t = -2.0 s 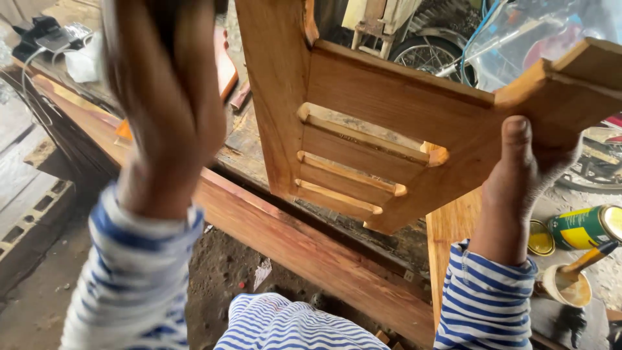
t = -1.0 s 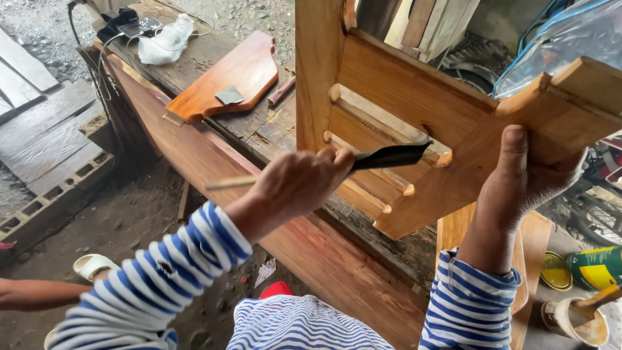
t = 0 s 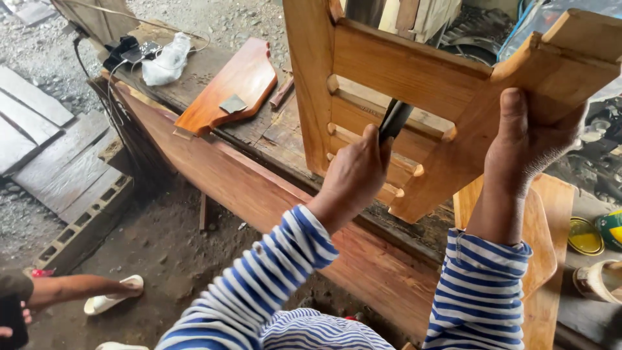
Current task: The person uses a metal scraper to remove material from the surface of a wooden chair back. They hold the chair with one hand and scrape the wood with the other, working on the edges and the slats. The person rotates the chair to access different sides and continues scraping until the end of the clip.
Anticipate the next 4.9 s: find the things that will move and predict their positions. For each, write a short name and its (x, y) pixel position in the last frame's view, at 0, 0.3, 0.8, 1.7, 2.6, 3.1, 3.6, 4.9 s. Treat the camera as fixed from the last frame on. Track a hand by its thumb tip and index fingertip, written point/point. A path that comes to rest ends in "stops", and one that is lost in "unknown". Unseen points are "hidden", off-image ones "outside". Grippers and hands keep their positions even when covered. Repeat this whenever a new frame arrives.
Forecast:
slatted wooden chair back: (394, 109) (393, 109) (396, 111) (416, 100) (406, 89) (406, 99) (406, 105) (419, 83)
stick wrapped in dark sandpaper: (391, 124) (391, 125) (417, 142) (374, 95) (433, 119) (388, 103) (354, 98) (382, 93)
left hand: (388, 138)/(375, 147) (395, 138)/(376, 154) (414, 154)/(396, 157) (383, 101)/(367, 104) (415, 142)/(411, 130) (382, 121)/(369, 126) (343, 122)/(340, 114) (376, 114)/(361, 109)
right hand: (514, 92)/(562, 74) (507, 89)/(549, 76) (500, 83)/(544, 70) (508, 58)/(547, 52) (511, 54)/(551, 45) (508, 63)/(551, 53) (502, 69)/(548, 60) (526, 33)/(551, 27)

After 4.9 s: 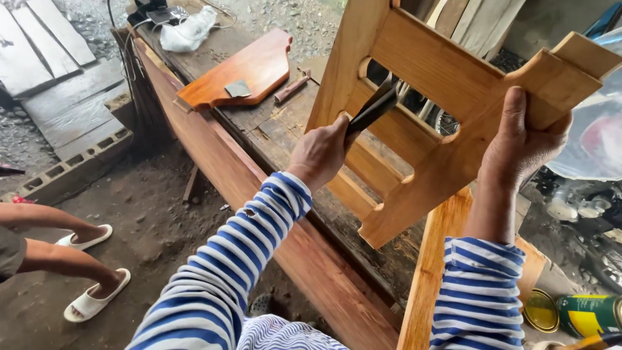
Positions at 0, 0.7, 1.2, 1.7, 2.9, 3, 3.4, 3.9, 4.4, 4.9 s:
slatted wooden chair back: (408, 112) (408, 107) (406, 104) (407, 147) (383, 206) (373, 206) (308, 194) (285, 218) (284, 223) (305, 217)
stick wrapped in dark sandpaper: (369, 112) (393, 119) (422, 144) (338, 125) (280, 189) (270, 192) (216, 213) (182, 244) (187, 184) (251, 149)
left hand: (357, 131)/(347, 122) (376, 134)/(360, 134) (395, 164)/(388, 166) (321, 140)/(323, 137) (280, 195)/(288, 202) (269, 202)/(275, 209) (221, 220)/(224, 227) (186, 251)/(188, 261) (188, 193)/(187, 205) (247, 156)/(241, 166)
right hand: (519, 91)/(545, 90) (521, 87)/(550, 89) (521, 86)/(553, 87) (523, 156)/(542, 166) (487, 282)/(508, 296) (478, 275)/(497, 289) (395, 203)/(402, 210) (370, 227)/(375, 232) (355, 286)/(360, 282) (327, 309)/(337, 306)

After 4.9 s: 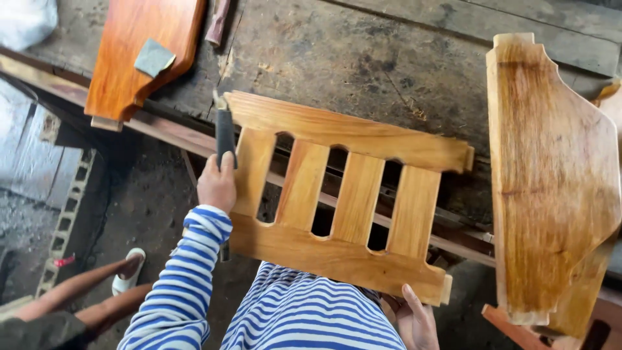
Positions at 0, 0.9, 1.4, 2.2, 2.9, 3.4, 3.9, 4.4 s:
slatted wooden chair back: (332, 192) (348, 165) (344, 151) (342, 151) (336, 164) (312, 152) (296, 150) (290, 150)
stick wrapped in dark sandpaper: (225, 141) (295, 70) (294, 71) (282, 215) (288, 243) (239, 194) (211, 163) (179, 177)
left hand: (227, 155)/(226, 165) (291, 82)/(280, 93) (288, 91)/(283, 101) (281, 233)/(277, 242) (293, 256)/(300, 262) (243, 212)/(244, 216) (214, 175)/(216, 183) (192, 197)/(193, 199)
right hand: (406, 283)/(411, 266) (354, 291)/(359, 278) (331, 273)/(328, 262) (437, 205)/(463, 170) (415, 238)/(445, 208) (361, 251)/(397, 228) (315, 268)/(343, 240) (332, 225)/(337, 211)

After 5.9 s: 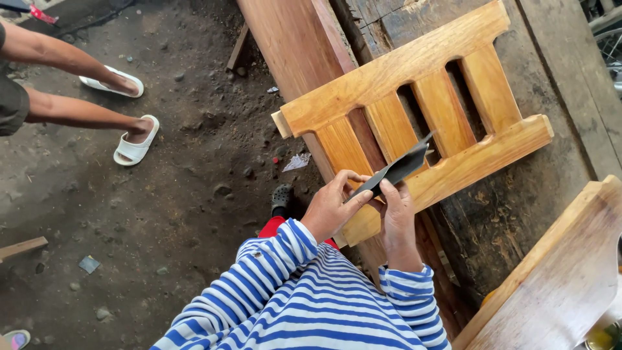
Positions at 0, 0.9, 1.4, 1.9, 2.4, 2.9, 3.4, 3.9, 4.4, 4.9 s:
stick wrapped in dark sandpaper: (387, 176) (370, 200) (375, 207) (360, 187) (348, 208) (346, 216) (358, 209) (378, 211) (364, 205) (360, 209)
left hand: (372, 194)/(362, 179) (345, 194)/(342, 196) (346, 220)/(340, 176) (331, 200)/(341, 188) (339, 219)/(343, 196) (339, 233)/(336, 219) (346, 207)/(341, 214) (347, 218)/(353, 203) (342, 203)/(347, 204) (334, 191)/(335, 211)
right hand: (384, 178)/(382, 171) (383, 197)/(383, 200) (392, 204)/(392, 203) (391, 206)/(411, 196) (361, 210)/(362, 201) (363, 202)/(363, 200) (376, 202)/(387, 190) (372, 207)/(385, 201) (376, 208)/(379, 205) (375, 216)/(378, 208)

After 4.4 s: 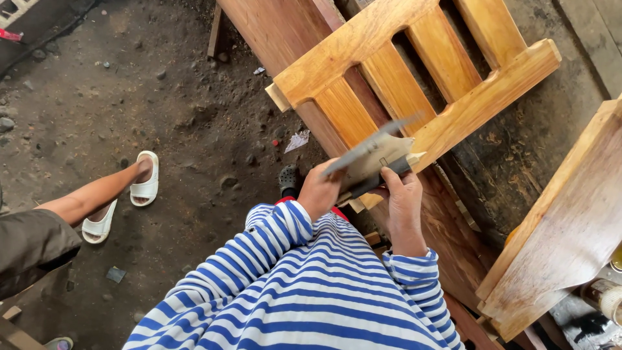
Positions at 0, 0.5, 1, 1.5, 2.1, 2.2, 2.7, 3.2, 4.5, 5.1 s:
stick wrapped in dark sandpaper: (371, 167) (368, 172) (369, 173) (370, 179) (374, 192) (378, 191) (376, 182) (372, 169) (372, 190) (367, 182)
left hand: (349, 169)/(354, 169) (338, 159)/(342, 180) (358, 185)/(354, 179) (353, 190)/(352, 181) (346, 192)/(350, 192) (345, 192)/(349, 193) (346, 190)/(346, 188) (360, 177)/(352, 189) (363, 211)/(361, 205) (361, 191)/(353, 196)
right hand: (384, 168)/(387, 164) (384, 175)/(387, 167) (395, 175)/(432, 157) (358, 212)/(359, 192) (357, 208)/(364, 202) (357, 202)/(365, 199) (356, 189)/(366, 182) (373, 189)/(375, 176) (362, 209)/(370, 196) (364, 200)/(373, 185)

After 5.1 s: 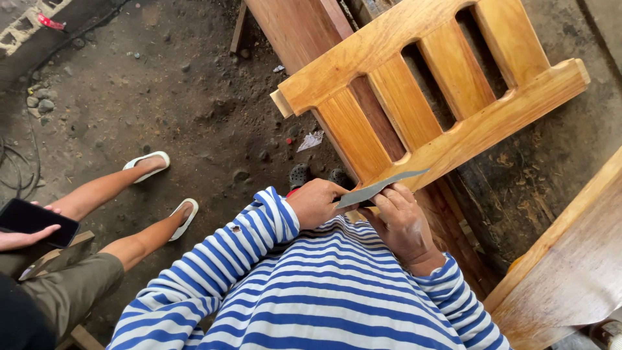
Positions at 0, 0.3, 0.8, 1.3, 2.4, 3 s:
stick wrapped in dark sandpaper: (363, 194) (353, 192) (334, 211) (326, 212) (296, 218) (326, 216)
left hand: (355, 202)/(349, 207) (345, 194)/(328, 219) (331, 212)/(333, 216) (324, 230)/(332, 201) (291, 231)/(308, 209) (327, 222)/(347, 203)
right hand: (359, 211)/(368, 198) (356, 215)/(354, 197) (343, 220)/(343, 208) (333, 221)/(336, 209) (310, 230)/(311, 215) (335, 226)/(341, 212)

